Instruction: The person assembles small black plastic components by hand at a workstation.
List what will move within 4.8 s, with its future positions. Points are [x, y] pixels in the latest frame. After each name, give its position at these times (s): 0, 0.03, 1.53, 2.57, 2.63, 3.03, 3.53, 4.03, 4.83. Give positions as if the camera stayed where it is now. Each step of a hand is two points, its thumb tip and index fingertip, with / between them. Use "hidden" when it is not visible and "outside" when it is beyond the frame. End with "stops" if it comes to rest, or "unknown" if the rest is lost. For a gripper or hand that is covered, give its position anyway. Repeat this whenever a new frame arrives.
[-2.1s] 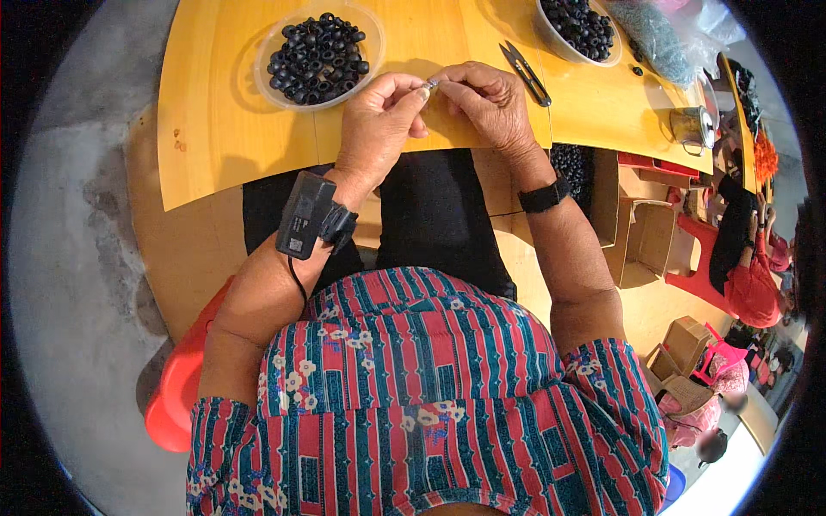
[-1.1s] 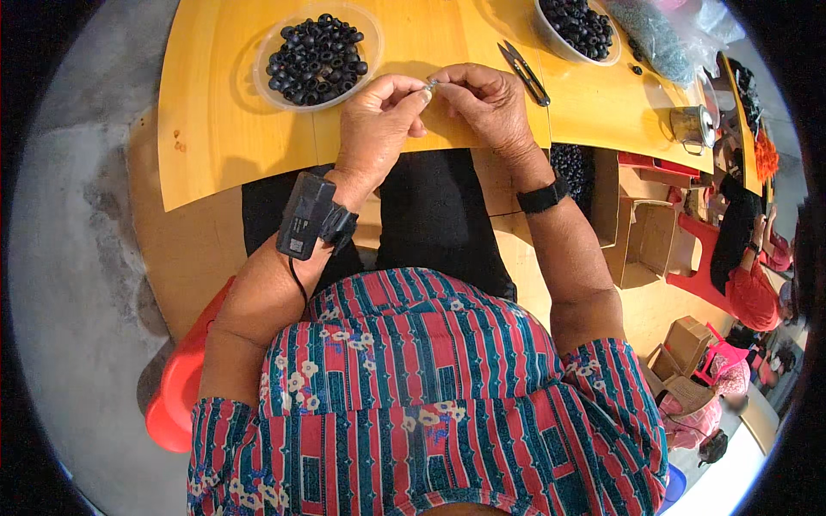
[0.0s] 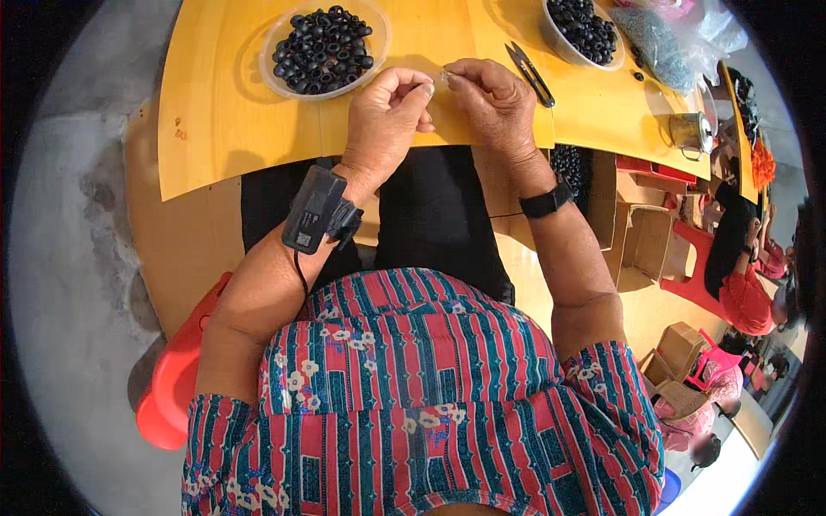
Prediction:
right hand: [456, 81]/[454, 73] [456, 81]/[455, 73] [445, 89]/[446, 79] [447, 88]/[450, 86] [445, 89]/[449, 84] [442, 90]/[446, 72] [440, 91]/[444, 68] [441, 91]/[441, 71] [446, 84]/[443, 76]

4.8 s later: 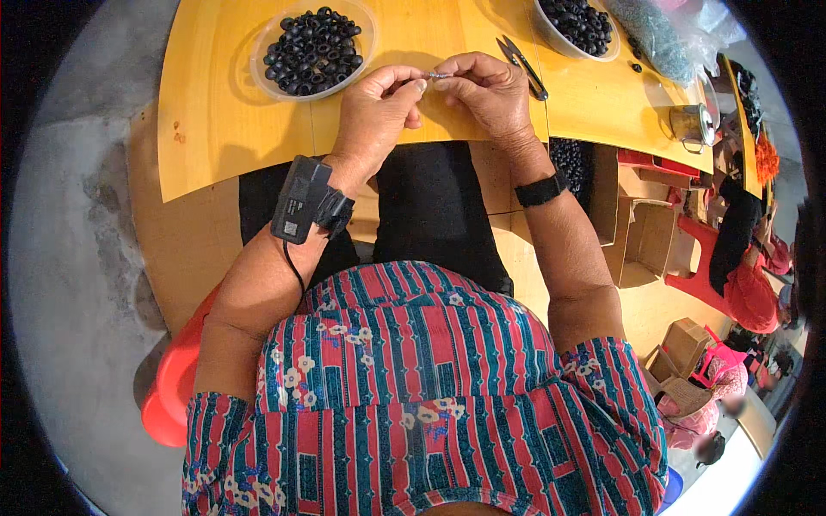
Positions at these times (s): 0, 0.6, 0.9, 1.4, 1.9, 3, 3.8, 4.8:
right hand: [443, 81]/[440, 72] [438, 89]/[436, 83] [440, 84]/[436, 78] [444, 78]/[438, 71] [446, 78]/[442, 76] [441, 80]/[443, 65] [440, 82]/[442, 65] [442, 86]/[440, 49]

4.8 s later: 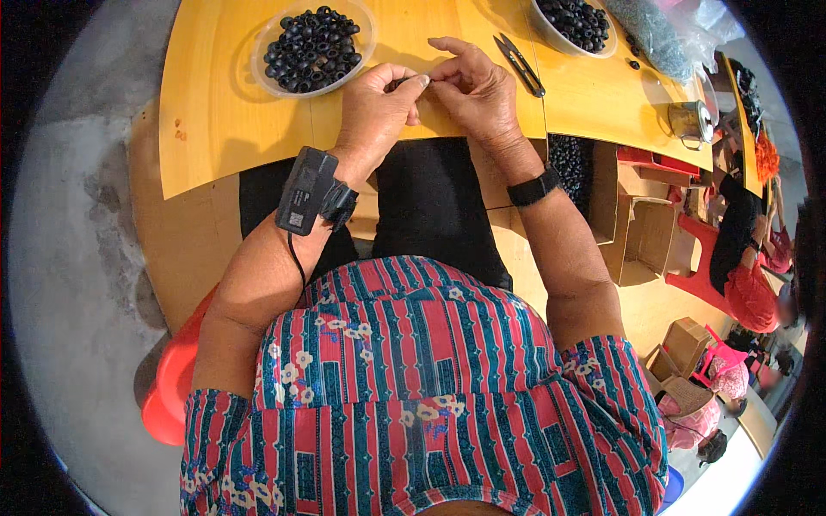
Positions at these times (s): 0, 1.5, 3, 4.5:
black plastic hollow shell: [394, 85] hidden [379, 154] [393, 147]
left hand: [424, 81]/[422, 88] [383, 65]/[405, 74] [381, 163]/[388, 144] [391, 162]/[397, 149]
right hand: [434, 84]/[431, 47] [466, 58]/[464, 39] [417, 144]/[409, 132] [412, 145]/[405, 161]

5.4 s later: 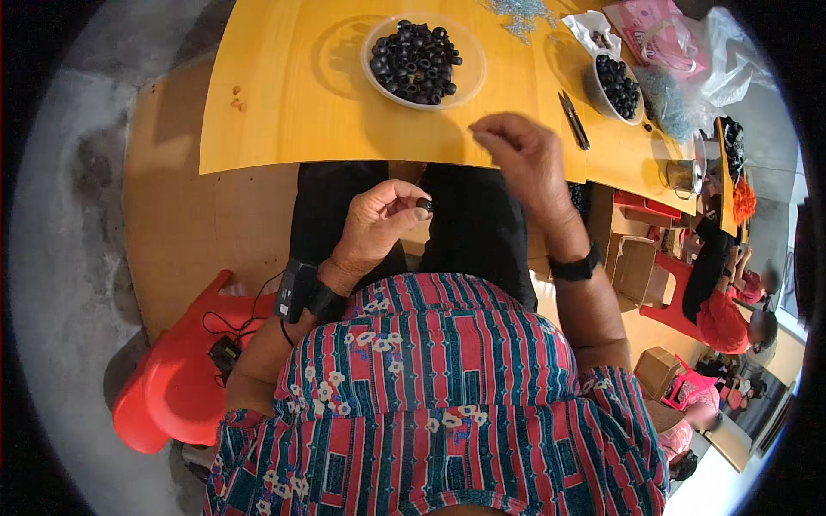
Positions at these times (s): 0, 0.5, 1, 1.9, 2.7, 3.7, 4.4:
black plastic hollow shell: [425, 205] [430, 221] [431, 224] [430, 217] [429, 212] [428, 212] [426, 201]
left hand: [424, 213]/[425, 202] [428, 232]/[432, 218] [427, 236]/[430, 223] [430, 228]/[431, 213] [425, 223]/[427, 211] [426, 221]/[428, 208] [425, 210]/[427, 198]
right hand: [480, 137]/[480, 134] [469, 94]/[462, 91] [453, 83]/[448, 86] [447, 94]/[439, 95] [437, 96]/[431, 91] [435, 94]/[429, 87] [435, 83]/[433, 76]

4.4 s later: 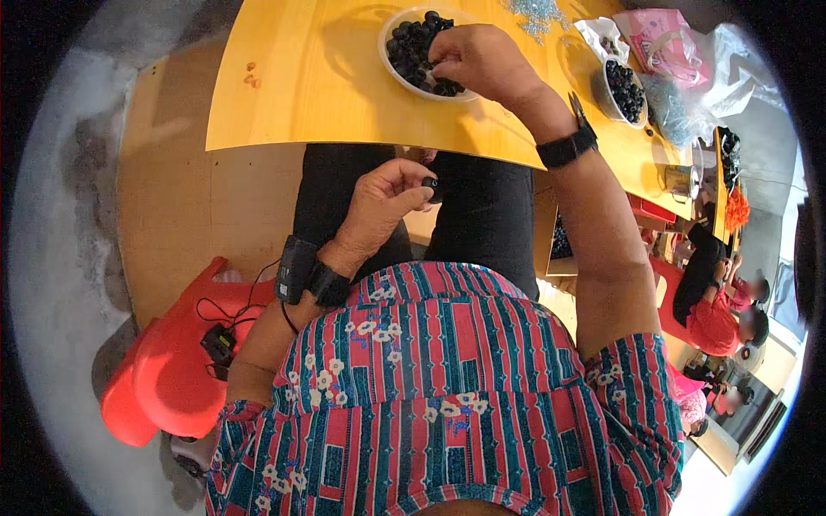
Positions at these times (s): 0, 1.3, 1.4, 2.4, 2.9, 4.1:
black plastic hollow shell: [430, 184] [435, 160] stops
black plastic plunger insert: hidden [477, 148] [477, 149] [458, 153] [451, 155] [451, 157]
left hand: [428, 193]/[431, 181] [425, 169]/[433, 154] [425, 170]/[434, 154] [425, 160]/[435, 156] stops
right hand: [444, 69]/[442, 63] [481, 155]/[473, 147] [483, 157]/[475, 149] [464, 159]/[460, 151] [459, 160]/[457, 151] [458, 162]/[459, 146]

